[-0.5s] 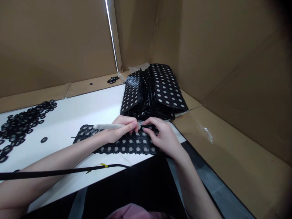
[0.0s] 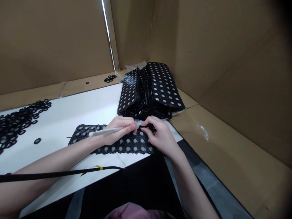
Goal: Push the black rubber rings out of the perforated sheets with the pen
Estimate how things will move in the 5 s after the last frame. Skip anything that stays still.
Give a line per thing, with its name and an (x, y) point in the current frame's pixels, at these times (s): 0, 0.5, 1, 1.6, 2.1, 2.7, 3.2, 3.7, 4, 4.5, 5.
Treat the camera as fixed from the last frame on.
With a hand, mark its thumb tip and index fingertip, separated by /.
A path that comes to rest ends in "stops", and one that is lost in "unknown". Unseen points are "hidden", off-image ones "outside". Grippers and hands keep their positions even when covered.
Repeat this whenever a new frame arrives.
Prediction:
white pen: (113, 130) (115, 136) (116, 135) (116, 134) (109, 127) (112, 137) (114, 139) (115, 136) (113, 140) (106, 135) (114, 137)
left hand: (135, 125)/(135, 135) (138, 128)/(130, 136) (140, 129)/(130, 137) (140, 131)/(127, 136) (135, 124)/(123, 135) (138, 133)/(128, 143) (140, 136)/(127, 143) (139, 135)/(127, 144) (137, 132)/(128, 141) (133, 128)/(126, 141) (139, 133)/(131, 146)
right hand: (145, 128)/(144, 129) (145, 128)/(144, 129) (146, 129)/(146, 131) (146, 129)/(145, 131) (142, 133)/(141, 127) (144, 134)/(142, 128) (146, 134)/(144, 132) (144, 134)/(143, 129) (144, 137)/(143, 120) (143, 134)/(146, 122) (145, 134)/(147, 124)

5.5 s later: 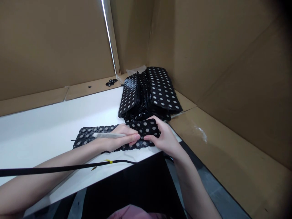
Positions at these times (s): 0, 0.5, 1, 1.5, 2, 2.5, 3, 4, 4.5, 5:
white pen: (116, 136) (115, 135) (115, 130) (114, 141) (116, 143) (117, 140) (119, 140) (127, 142) (121, 141) (79, 137)
black perforated rubber sheet: (119, 136) (119, 136) (119, 137) (120, 135) (121, 135) (121, 136) (120, 137) (122, 136) (121, 136) (132, 137)
left hand: (140, 135)/(129, 147) (140, 136)/(128, 148) (138, 131)/(128, 145) (140, 140)/(129, 153) (142, 142)/(131, 155) (142, 142)/(130, 155) (142, 142)/(130, 153) (145, 142)/(135, 153) (139, 142)/(130, 153) (95, 134)/(89, 149)
right hand: (145, 135)/(147, 126) (145, 136)/(147, 127) (144, 143)/(145, 124) (146, 145)/(145, 120) (146, 145)/(145, 120) (145, 146)/(148, 115) (145, 145)/(148, 115) (146, 141)/(149, 120) (145, 142)/(148, 121) (148, 139)/(153, 119)

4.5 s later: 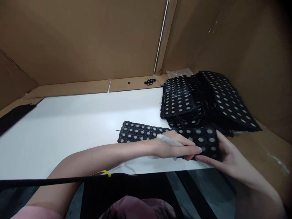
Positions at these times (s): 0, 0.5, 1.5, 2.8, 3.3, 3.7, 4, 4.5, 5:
white pen: (175, 144) (134, 128) (110, 127) (113, 136) (98, 140) (53, 137) (50, 140) (49, 144) (50, 144)
black perforated rubber sheet: (167, 138) (169, 140) (156, 141) (151, 141) (141, 137) (85, 140) (84, 137) (85, 139) (89, 135)
left hand: (206, 152)/(186, 160) (155, 130)/(144, 143) (128, 128)/(128, 132) (123, 139)/(127, 135) (108, 143)/(111, 137) (68, 141)/(73, 135) (66, 141)/(69, 136) (65, 141)/(68, 138) (64, 141)/(68, 139)
right hand: (195, 152)/(199, 130) (195, 149)/(202, 128) (176, 148)/(185, 139) (172, 134)/(177, 133) (171, 135)/(179, 137) (108, 138)/(119, 138) (108, 132)/(115, 133) (110, 133)/(116, 132) (113, 133)/(120, 132)

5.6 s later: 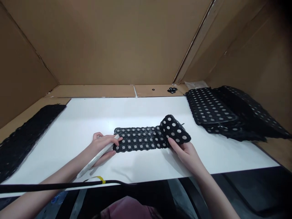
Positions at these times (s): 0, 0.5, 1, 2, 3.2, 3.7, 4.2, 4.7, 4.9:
white pen: (100, 154) (94, 152) (84, 141) (117, 120) (117, 119) (117, 120) (118, 122) (117, 124) (117, 125)
black perforated rubber sheet: (151, 137) (149, 141) (140, 142) (141, 127) stops
black rubber ring with mesh center: (153, 89) (153, 89) (153, 89) (154, 89) (148, 97) (155, 99) (147, 104) (141, 112) (141, 110)
left hand: (113, 148)/(116, 147) (112, 149)/(111, 145) (105, 139)/(103, 142) (131, 117)/(127, 124) (132, 117)/(130, 123) unknown
right hand: (168, 139)/(170, 146) (179, 134)/(179, 133) (169, 137)/(175, 140) (154, 90)/(152, 89) (148, 101)/(146, 98) (154, 104)/(156, 105) (150, 106)/(149, 114) (147, 109)/(146, 111) (145, 110)/(146, 118)

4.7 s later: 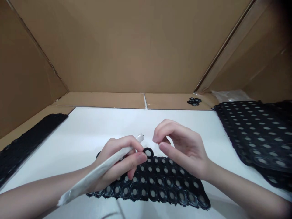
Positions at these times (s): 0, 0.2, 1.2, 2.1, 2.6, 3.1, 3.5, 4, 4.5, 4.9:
white pen: (109, 164) (108, 166) (111, 166) (116, 148) (116, 134) (116, 138) (123, 161) (103, 150) (135, 162) (122, 160)
black perforated rubber sheet: (147, 178) (147, 178) (147, 178) (147, 178) (147, 178) (147, 178) (146, 203) (117, 217) outside outside
black rubber ring with mesh center: (148, 153) (147, 152) (144, 155) (141, 149) (145, 118) (135, 113) stops
left hand: (145, 154)/(141, 161) (145, 154)/(140, 159) (140, 155)/(138, 160) (141, 144)/(137, 152) (130, 129)/(130, 134) (132, 133)/(132, 137) (137, 166)/(131, 158) (119, 155)/(113, 149) (161, 161)/(158, 162) (143, 165)/(137, 161)
right hand: (158, 145)/(156, 148) (155, 147)/(156, 158) (147, 149)/(151, 164) (143, 145)/(145, 155) (145, 116)/(148, 122) (171, 162)/(173, 154) (183, 174)/(182, 162) (159, 168)/(163, 158) (168, 164)/(167, 163) (170, 173)/(169, 159)

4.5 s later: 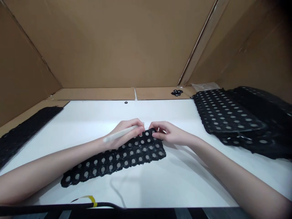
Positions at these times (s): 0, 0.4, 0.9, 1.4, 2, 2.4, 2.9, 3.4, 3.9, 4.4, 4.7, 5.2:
white pen: (124, 132) (114, 133) (117, 124) (116, 126) (118, 130) (119, 132) (118, 130) (118, 130) (120, 131) (120, 130) (121, 131) (121, 133)
black perforated rubber sheet: (118, 156) (120, 151) (125, 141) (128, 138) (129, 139) (129, 139) (129, 138) (127, 139) stops
left hand: (143, 128)/(142, 132) (131, 136)/(126, 133) (136, 130)/(131, 126) (136, 124)/(128, 123) (136, 126)/(130, 126) (136, 126)/(130, 127) (136, 126)/(130, 126) (136, 126)/(131, 126) (137, 129)/(132, 129) (137, 127)/(132, 128) (137, 127)/(133, 128) (138, 129)/(134, 130)
right hand: (151, 135)/(151, 135) (150, 136)/(151, 130) (156, 134)/(155, 126) (152, 139)/(147, 122) (149, 138)/(146, 124) (150, 140)/(147, 128) (153, 139)/(149, 126) (152, 136)/(149, 125) (144, 131)/(144, 130) (147, 131)/(144, 127) (149, 130)/(150, 129) (146, 130)/(146, 128)

